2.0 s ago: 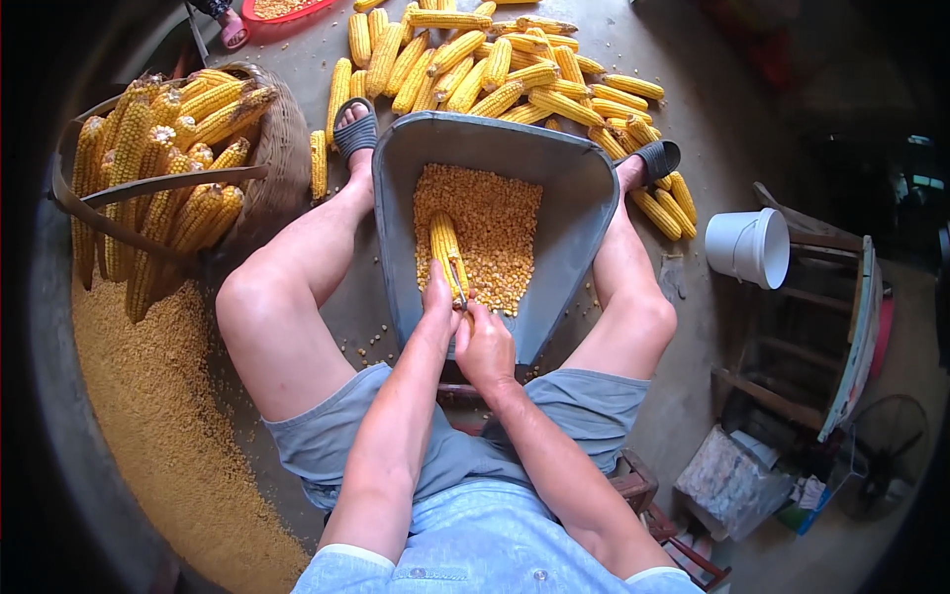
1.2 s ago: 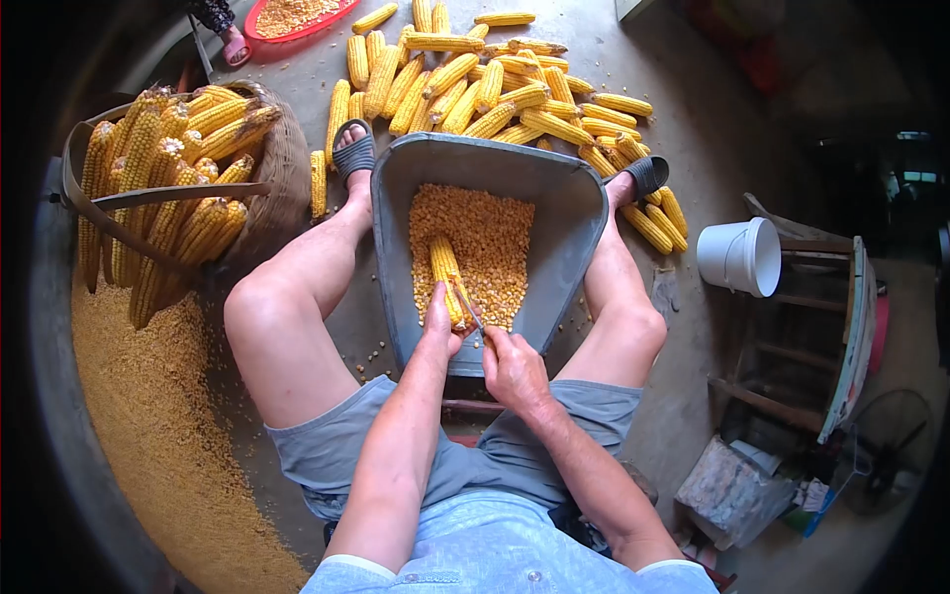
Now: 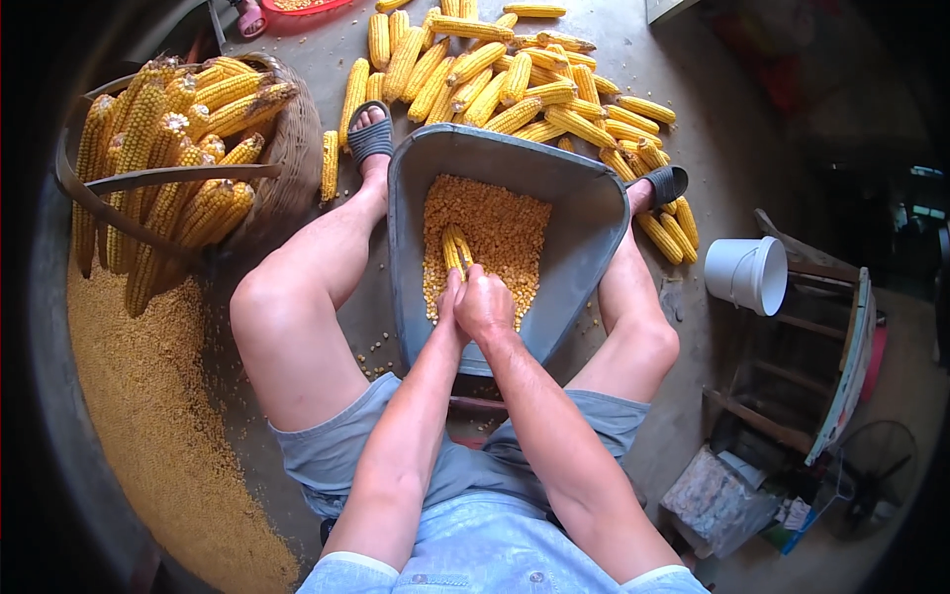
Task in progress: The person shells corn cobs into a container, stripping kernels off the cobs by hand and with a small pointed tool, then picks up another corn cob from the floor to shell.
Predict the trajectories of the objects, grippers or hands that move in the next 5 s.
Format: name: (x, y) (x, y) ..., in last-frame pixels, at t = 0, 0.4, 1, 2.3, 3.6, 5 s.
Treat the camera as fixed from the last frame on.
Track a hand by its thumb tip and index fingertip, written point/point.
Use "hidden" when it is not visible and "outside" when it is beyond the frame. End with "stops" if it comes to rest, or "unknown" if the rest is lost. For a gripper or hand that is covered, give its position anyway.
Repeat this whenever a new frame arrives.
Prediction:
pointed tool with wooden handle: (465, 267) (467, 259) (473, 253) (506, 301) (478, 255) (525, 374)
right hand: (460, 276)/(473, 280) (461, 273)/(475, 274) (467, 266)/(476, 263) (514, 315)/(516, 301) (476, 269)/(485, 261) (534, 396)/(540, 374)

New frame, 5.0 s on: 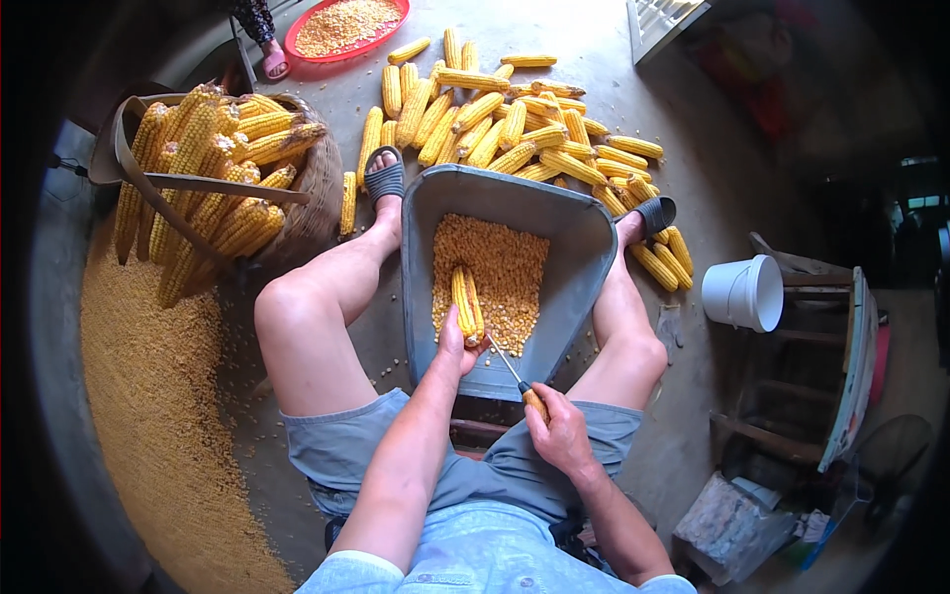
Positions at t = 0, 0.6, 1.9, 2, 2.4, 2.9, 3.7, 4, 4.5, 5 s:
yellow corn cob with stripped rows: (468, 304) (464, 305) (468, 312) (468, 313) (469, 306) (466, 311) (468, 313) (467, 312) (484, 314) (474, 315)
pointed tool with wooden handle: (522, 386) (508, 391) (513, 389) (513, 390) (501, 367) (492, 367) (506, 357) (495, 360) (496, 313) (505, 356)
left hand: (450, 305)/(477, 311) (445, 309)/(478, 314) (447, 317)/(476, 322) (447, 317)/(476, 322) (451, 314)/(476, 319) (451, 315)/(471, 324) (449, 317)/(475, 323) (452, 314)/(475, 323) (450, 329)/(471, 332) (455, 318)/(481, 323)
right hand: (532, 406)/(537, 385) (518, 414)/(522, 392) (522, 411)/(522, 390) (522, 411)/(521, 390) (504, 388)/(508, 367) (495, 387)/(499, 368) (513, 373)/(516, 356) (501, 378)/(503, 360) (473, 331)/(478, 326) (511, 370)/(513, 355)

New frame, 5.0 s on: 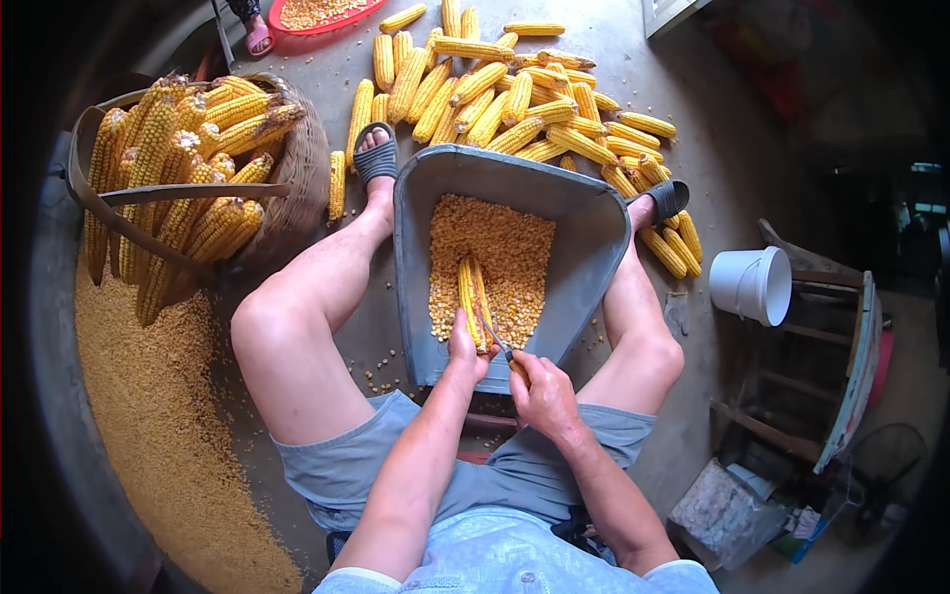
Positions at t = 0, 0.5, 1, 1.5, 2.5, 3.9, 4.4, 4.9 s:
yellow corn cob with stripped rows: (475, 304) (472, 303) (471, 290) (475, 296) (472, 299) (469, 297) (462, 276) (441, 252)
pointed tool with wooden handle: (509, 356) (493, 339) (486, 329) (493, 333) (495, 317) (517, 292) stops
left hand: (456, 309)/(483, 313) (456, 308)/(480, 312) (462, 298)/(469, 310) (461, 303)/(475, 311) (459, 304)/(479, 307) (458, 302)/(479, 312) (468, 310)/(485, 317) (462, 300)/(446, 297)
right hand: (515, 371)/(519, 355) (496, 355)/(500, 343) (482, 351)/(490, 340) (493, 346)/(498, 335) (496, 332)/(500, 320) (515, 305)/(523, 290) (492, 322)/(494, 311) (489, 344)/(489, 332)

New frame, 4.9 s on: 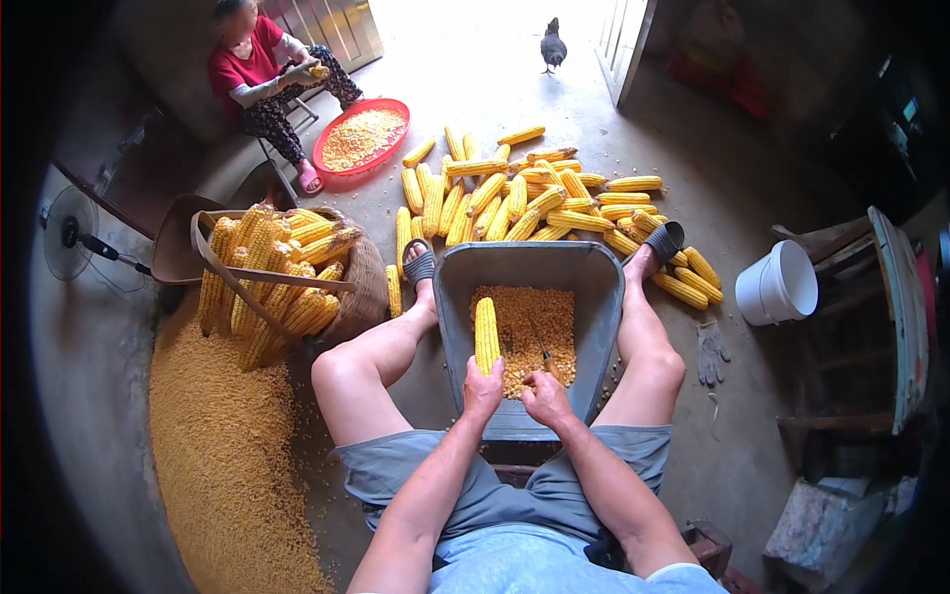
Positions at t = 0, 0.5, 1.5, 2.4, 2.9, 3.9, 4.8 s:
yellow corn cob with stripped rows: (487, 339) (368, 238) (387, 184) stops
pointed tool with wooden handle: (546, 358) (546, 358) (546, 358) (546, 358) (546, 358) (548, 360) (547, 426)
plump yellow corn cob: (680, 290) (680, 290) (680, 290) (672, 323) (691, 282) (513, 390) (511, 377)
left hand: (493, 357)/(483, 360) (358, 243)/(385, 246) (501, 380)/(501, 382) (539, 391)/(532, 387) (550, 388)/(543, 377) (511, 385)/(522, 399) (500, 378)/(519, 381)
right hand: (522, 391)/(522, 382) (506, 406)/(508, 403) (656, 300)/(657, 292) (667, 330)/(671, 317) (689, 294)/(703, 280) (548, 381)/(560, 369) (554, 445)/(558, 429)

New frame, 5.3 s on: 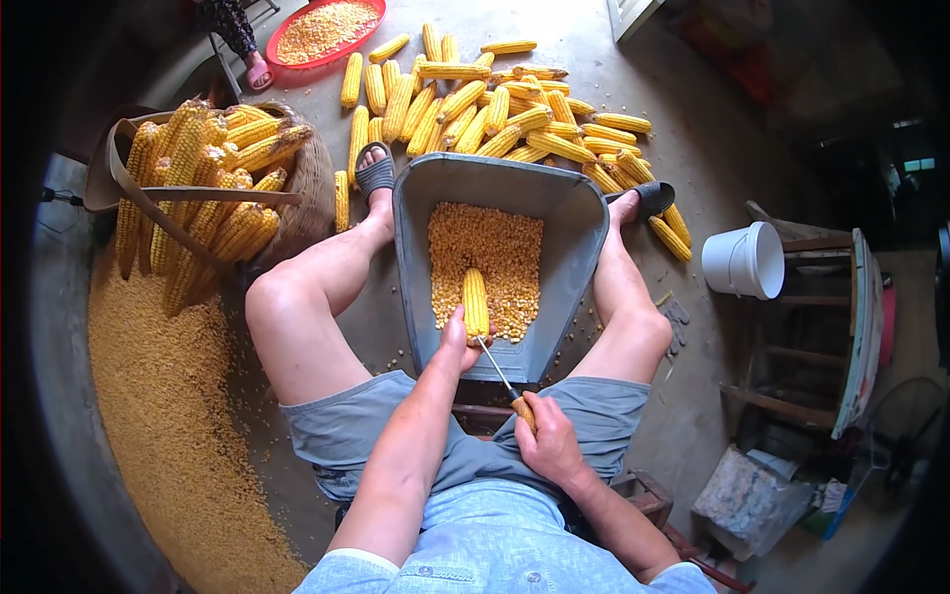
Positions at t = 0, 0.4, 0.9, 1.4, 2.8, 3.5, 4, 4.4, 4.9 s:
pointed tool with wooden handle: (514, 394) (518, 389) (515, 388) (511, 388) (492, 345) (486, 286) (478, 276) (472, 266) (506, 274)
plump yellow corn cob: (475, 306) (479, 305) (478, 302) (478, 302) (468, 298) (475, 286) (466, 279) (463, 279) (470, 293)
left hand: (461, 305)/(484, 311) (466, 305)/(487, 311) (461, 302)/(486, 308) (462, 302)/(486, 312) (460, 308)/(472, 309) (470, 294)/(485, 298) (460, 284)/(475, 287) (457, 285)/(471, 286) (454, 300)/(482, 306)
right hand: (521, 421)/(527, 396) (526, 414)/(530, 391) (523, 418)/(528, 392) (511, 413)/(516, 387) (495, 364)/(501, 347) (483, 301)/(494, 303) (470, 283)/(484, 285) (461, 279)/(472, 278) (509, 277)/(514, 275)

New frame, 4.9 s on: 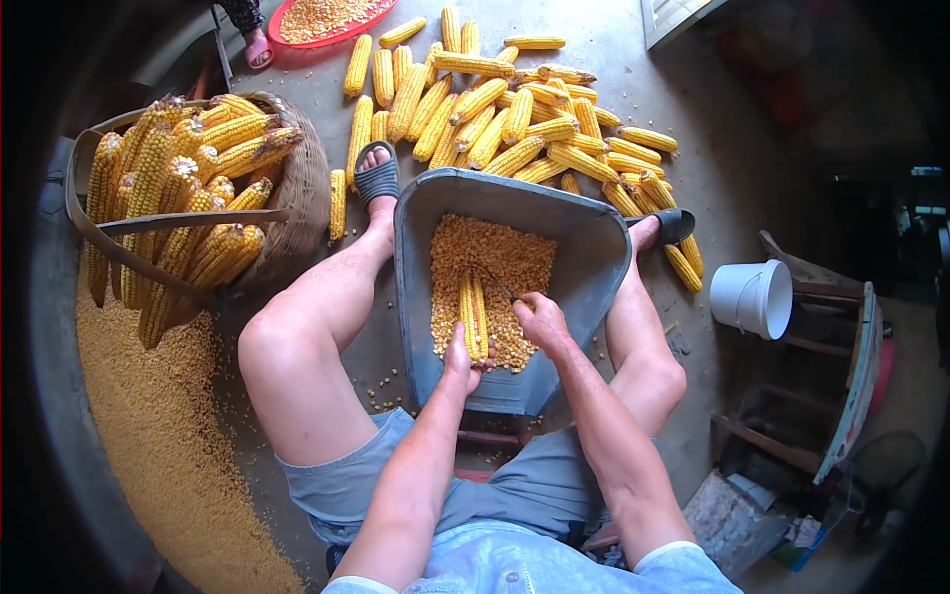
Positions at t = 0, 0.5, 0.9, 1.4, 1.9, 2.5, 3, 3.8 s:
pointed tool with wooden handle: (514, 298) (531, 412) (522, 424) (513, 418) (504, 399) (490, 377) (486, 365) (505, 385)
right hand: (517, 305)/(522, 300) (535, 434)/(542, 412) (527, 449)/(531, 426) (515, 442)/(521, 418) (506, 421)/(513, 401) (492, 395)/(499, 381) (489, 375)/(487, 367) (509, 403)/(514, 385)

